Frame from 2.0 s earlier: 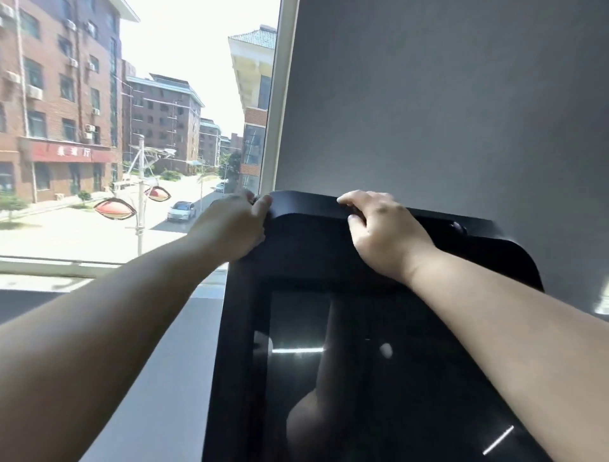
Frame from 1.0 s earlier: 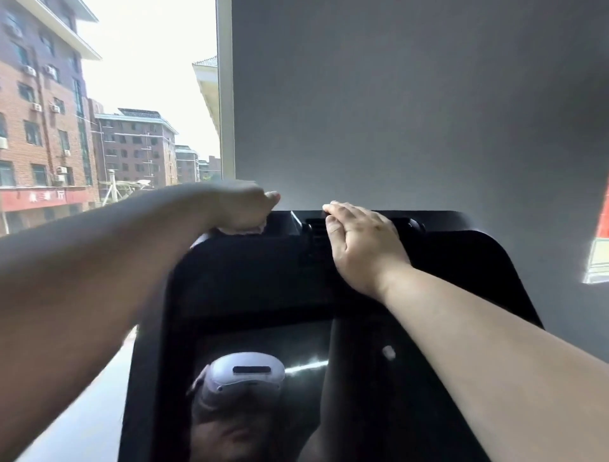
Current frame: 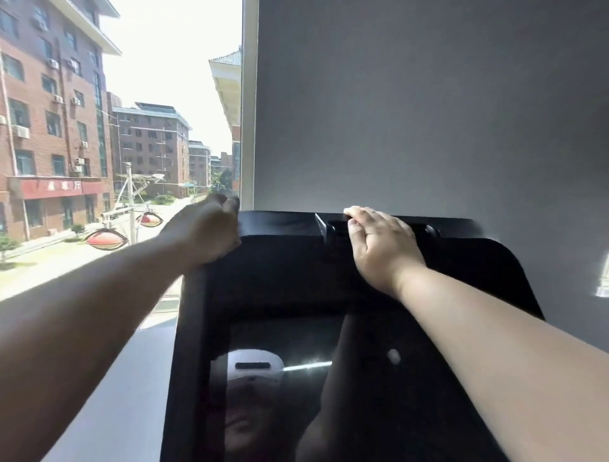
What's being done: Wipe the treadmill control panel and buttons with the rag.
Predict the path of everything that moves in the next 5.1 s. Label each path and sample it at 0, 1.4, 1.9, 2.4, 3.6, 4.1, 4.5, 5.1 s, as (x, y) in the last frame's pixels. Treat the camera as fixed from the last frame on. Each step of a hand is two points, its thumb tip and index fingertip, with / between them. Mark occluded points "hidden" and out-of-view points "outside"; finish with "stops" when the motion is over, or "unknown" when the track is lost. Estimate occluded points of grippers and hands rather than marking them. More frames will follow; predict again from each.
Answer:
pink patterned rag: hidden (374, 214) (397, 218) (404, 222) (491, 239) (551, 328) (514, 268) (536, 325)
left hand: (234, 204)/(231, 209) (307, 201)/(306, 221) (308, 198)/(303, 221) (394, 208)/(387, 213) (494, 238)/(469, 207) (556, 279)/(521, 233) (559, 305)/(534, 252) (563, 350)/(541, 277)
right hand: (352, 219)/(345, 208) (383, 222)/(384, 217) (397, 212)/(404, 216) (404, 201)/(391, 206) (474, 218)/(491, 238) (542, 286)/(549, 324) (506, 234)/(513, 265) (525, 290)/(546, 320)

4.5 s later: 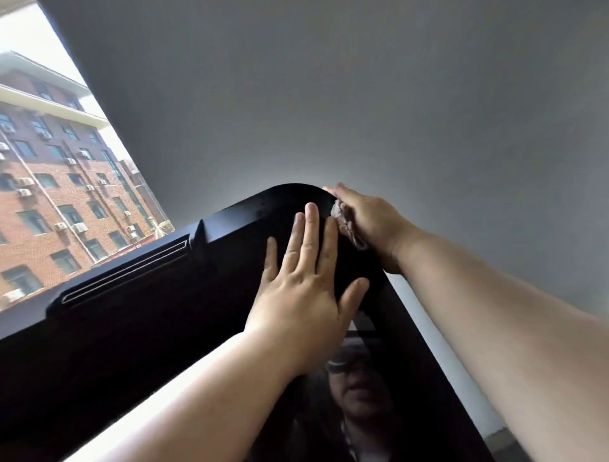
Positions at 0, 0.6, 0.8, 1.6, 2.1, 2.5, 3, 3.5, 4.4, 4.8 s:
pink patterned rag: (345, 224) (385, 293) (361, 248) (379, 274) (448, 383) (467, 425) (451, 396) outside outside outside
left hand: (362, 273)/(325, 207) (393, 330)/(347, 236) (402, 350)/(352, 246) (426, 415)/(368, 272) (427, 409)/(372, 283) outside/(398, 337) outside/(417, 381) outside outside outside
right hand: (325, 182)/(333, 225) (374, 245)/(383, 286) (355, 215)/(364, 254) (370, 236)/(386, 269) (412, 327)/(442, 409) (433, 349)/(479, 431) (425, 322)/(465, 401) outside outside outside

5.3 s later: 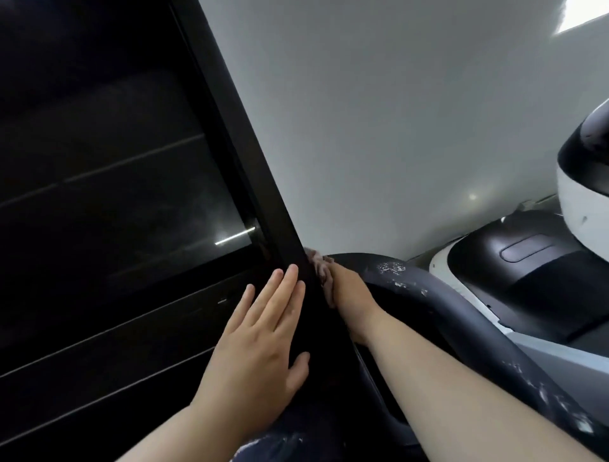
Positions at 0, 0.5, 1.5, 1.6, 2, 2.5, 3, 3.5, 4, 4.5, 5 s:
pink patterned rag: (322, 271) (342, 351) outside outside outside outside (331, 431) outside outside outside outside
left hand: (307, 355)/(298, 285) (313, 348)/(295, 285) (319, 449)/(328, 431) outside outside outside outside/(265, 448) outside outside outside outside
right hand: (319, 265)/(309, 272) (344, 332)/(331, 326) outside/(318, 420) outside/(316, 437) outside outside (326, 430)/(313, 378) (360, 460)/(336, 448) outside outside outside

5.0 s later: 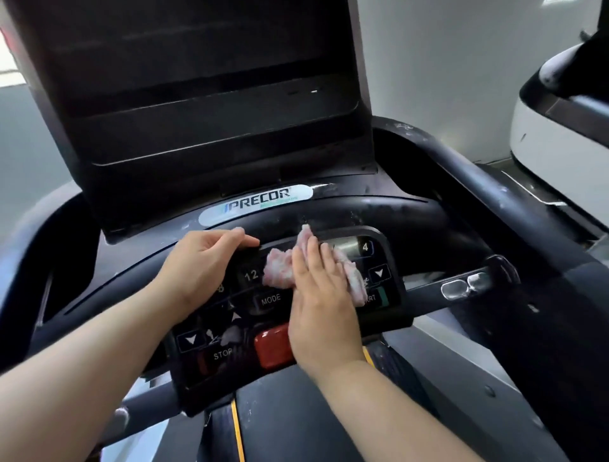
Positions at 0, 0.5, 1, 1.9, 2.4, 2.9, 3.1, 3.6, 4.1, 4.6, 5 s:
pink patterned rag: (297, 265) (251, 267) (216, 284) (173, 343) (212, 387) (253, 295) (345, 265) (387, 291) (401, 267) (363, 218) (397, 243)
left hand: (239, 227)/(261, 243) (187, 222)/(226, 249) (126, 235)/(195, 248) (134, 248)/(195, 263) (138, 264)/(193, 270) (233, 258)/(250, 242) (259, 259)/(278, 242) (331, 271)/(342, 259) (331, 272)/(344, 261) (330, 268)/(344, 249) (396, 238)/(378, 223)
right hand: (302, 288)/(298, 243) (257, 289)/(252, 272) (224, 302)/(223, 280) (196, 354)/(181, 336) (235, 394)/(215, 387) (267, 317)/(251, 298) (358, 283)/(345, 264) (388, 305)/(384, 288) (404, 266)/(396, 255) (380, 222)/(357, 207) (430, 217)/(413, 200)

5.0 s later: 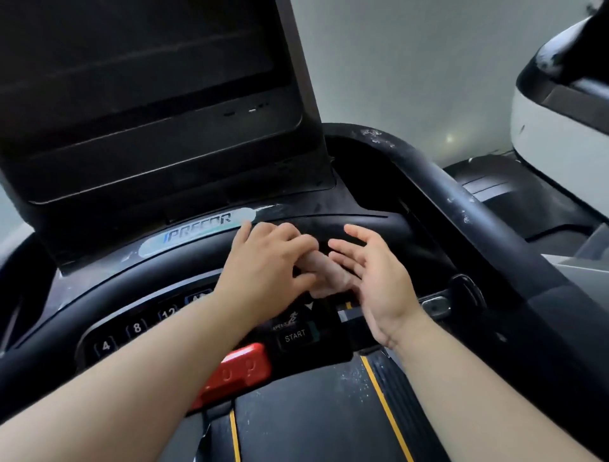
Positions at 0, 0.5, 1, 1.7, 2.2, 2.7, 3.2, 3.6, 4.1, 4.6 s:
pink patterned rag: (325, 273) (310, 254) (218, 261) (199, 271) (219, 262) (109, 307) (71, 341) (76, 373) (84, 389) (84, 409)
left hand: (320, 270)/(310, 251) (306, 241)/(311, 258) (210, 263)/(203, 277) (185, 272)/(200, 282) (203, 262)/(217, 273) (99, 303)/(130, 317) (60, 345)/(90, 340) (79, 364)/(95, 366) (82, 405)/(87, 417) (85, 431)/(82, 437)
right hand: (359, 244)/(340, 226) (336, 267)/(327, 252) (307, 267)/(298, 255) (278, 262)/(273, 243) (236, 271)/(234, 257) (177, 276)/(170, 275) (151, 325)/(143, 302) (144, 370)/(132, 319) (143, 371)/(138, 318) (149, 369)/(142, 318)

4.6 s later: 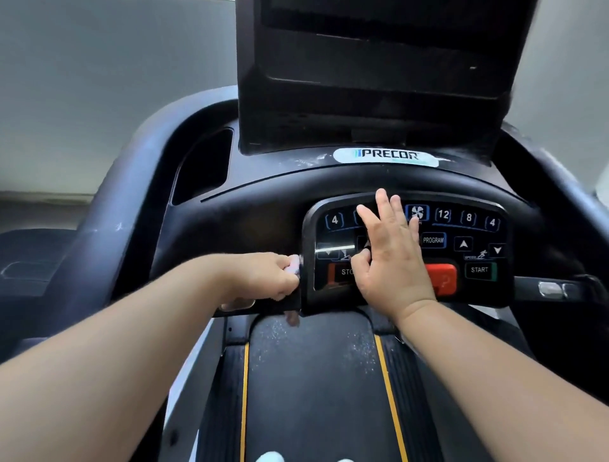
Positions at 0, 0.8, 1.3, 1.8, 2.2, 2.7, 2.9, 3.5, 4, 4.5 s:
pink patterned rag: (292, 268) (337, 367) (378, 315) (399, 317) (452, 309) (525, 275) (557, 260) (514, 266) (523, 258) (528, 265)
left hand: (291, 285)/(287, 289) (322, 253)/(354, 226) (333, 276)/(358, 231) (406, 260)/(431, 232) (402, 268)/(412, 241) (438, 246)/(441, 235) (476, 227)/(480, 209) (479, 223)/(475, 200) (479, 220)/(473, 200) (483, 220)/(474, 201)
right hand: (368, 252)/(359, 210) (349, 356)/(342, 358) (404, 318)/(377, 298) (424, 309)/(403, 292) (449, 292)/(450, 303) unknown

